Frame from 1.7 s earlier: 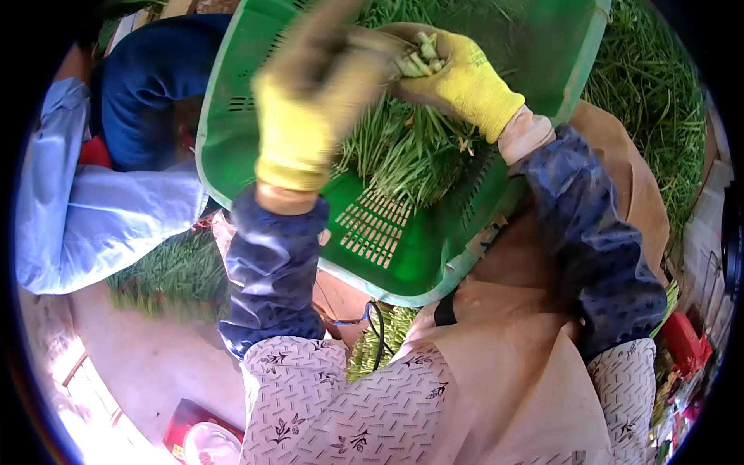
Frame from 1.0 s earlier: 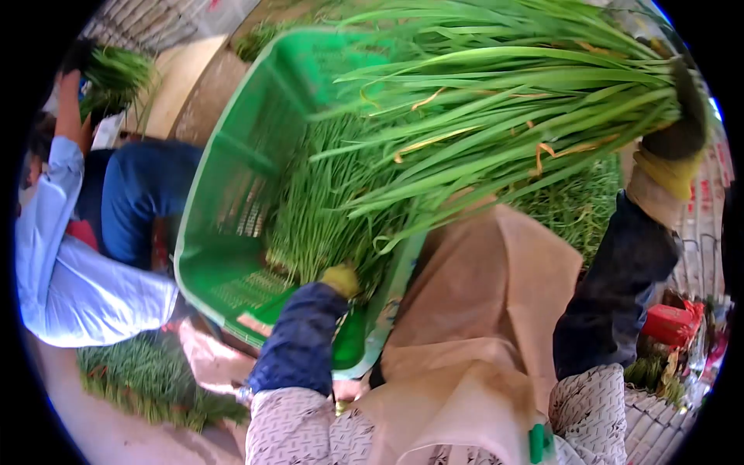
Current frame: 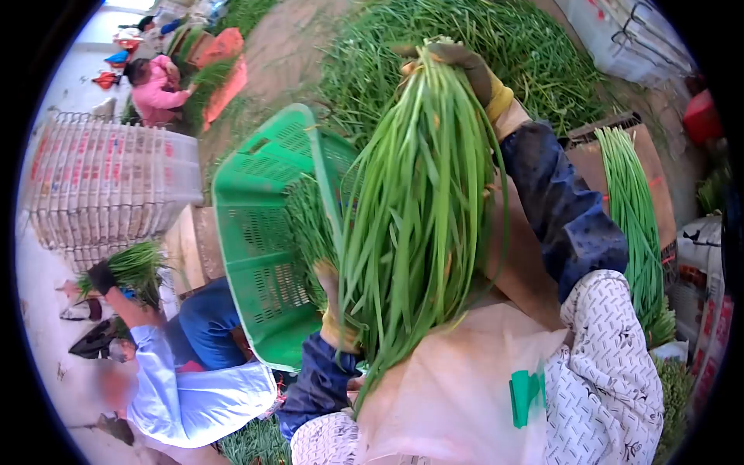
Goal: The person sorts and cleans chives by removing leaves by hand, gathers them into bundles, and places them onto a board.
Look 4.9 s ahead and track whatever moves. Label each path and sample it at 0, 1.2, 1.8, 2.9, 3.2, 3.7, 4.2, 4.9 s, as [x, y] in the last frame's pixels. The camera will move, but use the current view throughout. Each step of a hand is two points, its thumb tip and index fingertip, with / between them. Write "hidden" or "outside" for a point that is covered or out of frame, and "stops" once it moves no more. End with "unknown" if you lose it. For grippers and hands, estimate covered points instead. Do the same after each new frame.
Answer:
bunch of green chives: [416, 203] [411, 167] [460, 82] [361, 192] [414, 198] [406, 219] [399, 239] [401, 235]
left hand: [314, 265]/[372, 230] [440, 149]/[450, 138] [293, 183]/[307, 161] [376, 156]/[455, 148] [377, 240]/[429, 231] [397, 322]/[405, 309] [382, 339]/[386, 314] [375, 338]/[384, 319]
right hand: [446, 39]/[403, 52] [423, 186]/[417, 114] [445, 60]/[440, 52] [372, 193]/[332, 167] [408, 297]/[364, 247] [469, 188]/[476, 144] [495, 86]/[500, 75] [465, 57]/[459, 53]

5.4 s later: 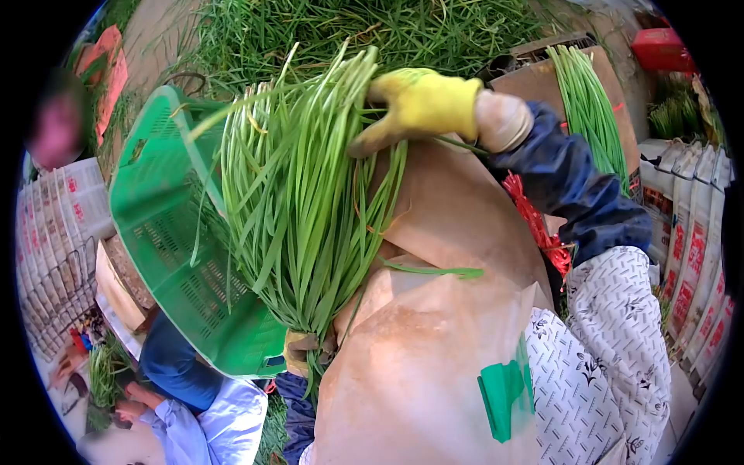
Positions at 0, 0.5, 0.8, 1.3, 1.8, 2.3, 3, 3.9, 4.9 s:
bunch of green chives: [308, 203] [304, 209] [306, 221] [312, 210] [297, 208] [297, 201] [289, 226] [297, 213] [311, 207]
right hand: [374, 126]/[370, 96] [373, 11]/outside [283, 105]/[282, 81] [357, 134]/[371, 95] [362, 59]/[355, 60] [348, 129]/[351, 106] [311, 142]/[291, 127] [379, 75]/[351, 34] outside

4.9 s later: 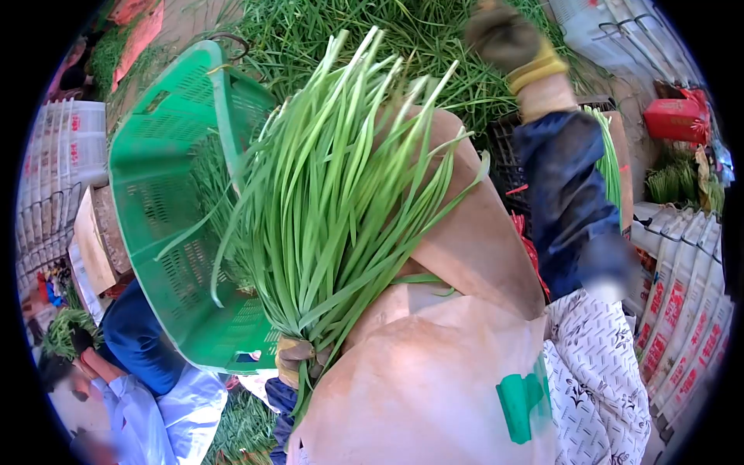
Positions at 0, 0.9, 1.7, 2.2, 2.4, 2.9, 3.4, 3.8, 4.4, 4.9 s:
left hand: [301, 354]/[318, 332] [309, 349]/[326, 329] [309, 347]/[326, 328] [307, 337]/[325, 318] [308, 336]/[326, 318] [308, 337]/[327, 319] [309, 337]/[328, 321] [308, 337]/[327, 321] [305, 337]/[325, 322] [300, 336]/[323, 321]
right hand: [494, 7]/[477, 5] [480, 186]/[472, 125] [366, 114]/[365, 89] [433, 10]/[428, 7] [489, 20]/outside [415, 32]/[421, 31] [406, 101]/[401, 84] [427, 35]/[421, 56] [453, 93]/[448, 45] [482, 7]/[459, 2]

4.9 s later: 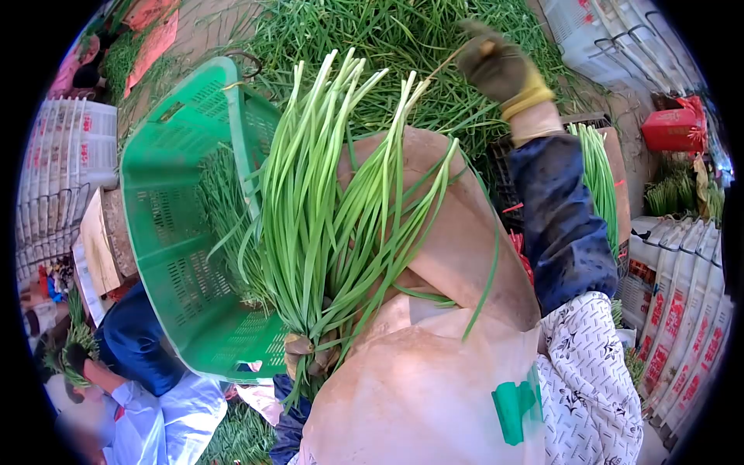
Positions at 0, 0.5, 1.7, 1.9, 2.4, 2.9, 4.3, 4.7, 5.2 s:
bunch of green chives: [328, 215] [330, 220] [334, 230] [315, 235] [271, 131] [364, 228] [348, 246] [342, 243] [337, 243]
left hand: [302, 342]/[325, 329] [314, 353]/[330, 314] [311, 350]/[319, 311] [284, 347]/[292, 304] [227, 412]/[228, 324] [344, 361]/[341, 336] [316, 369]/[312, 341] [319, 373]/[311, 341] [330, 368]/[324, 340]
right hand: [477, 32]/[456, 28] [392, 106]/[387, 124] [460, 154]/[450, 141] [464, 109]/[459, 103] outside [514, 74]/[514, 51] [422, 156]/[401, 138] [434, 98]/[425, 82] [391, 216]/[391, 142]

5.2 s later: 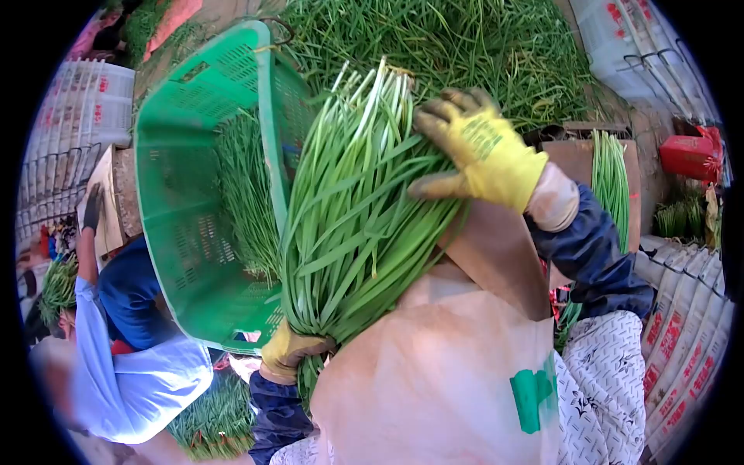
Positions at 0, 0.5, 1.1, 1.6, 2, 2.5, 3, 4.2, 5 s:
bunch of green chives: [355, 215] [369, 212] [363, 215] [366, 220] [367, 209] [364, 212] [370, 209] [357, 219] [375, 196]
left hand: [334, 343]/[330, 313] [340, 345]/[332, 299] [338, 342]/[336, 306] [339, 344]/[332, 302] [337, 342]/[334, 304] [331, 346]/[335, 322] [337, 351]/[339, 328] [344, 359]/[342, 325] [350, 345]/[345, 296]
right hand: [417, 191]/[423, 119] [488, 27]/[468, 42] [416, 137]/[433, 97] [415, 114]/[413, 106] [530, 27]/[543, 24] [413, 101]/[408, 90] [429, 94]/[411, 93] [493, 39]/[501, 20] [447, 55]/[419, 65]

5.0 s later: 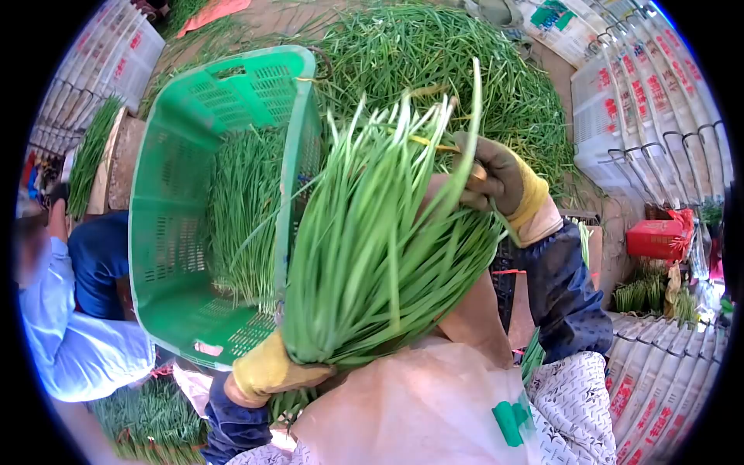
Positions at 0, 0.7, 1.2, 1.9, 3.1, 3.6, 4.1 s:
bunch of green chives: [378, 244] [377, 255] [369, 264] [365, 265] [375, 216] [373, 204] [374, 248]
left hand: [332, 372]/[332, 326] [320, 381]/[318, 340] [325, 382]/[330, 343] [322, 375]/[323, 347] [285, 336]/[287, 303] [289, 345]/[294, 323] [290, 373]/[289, 355]
right hand: [470, 143]/[446, 145] [496, 94]/[502, 69] [407, 160]/[402, 152] [389, 114]/[384, 92] [373, 95]/[383, 87] [482, 137]/[480, 127] [530, 118]/[541, 112]

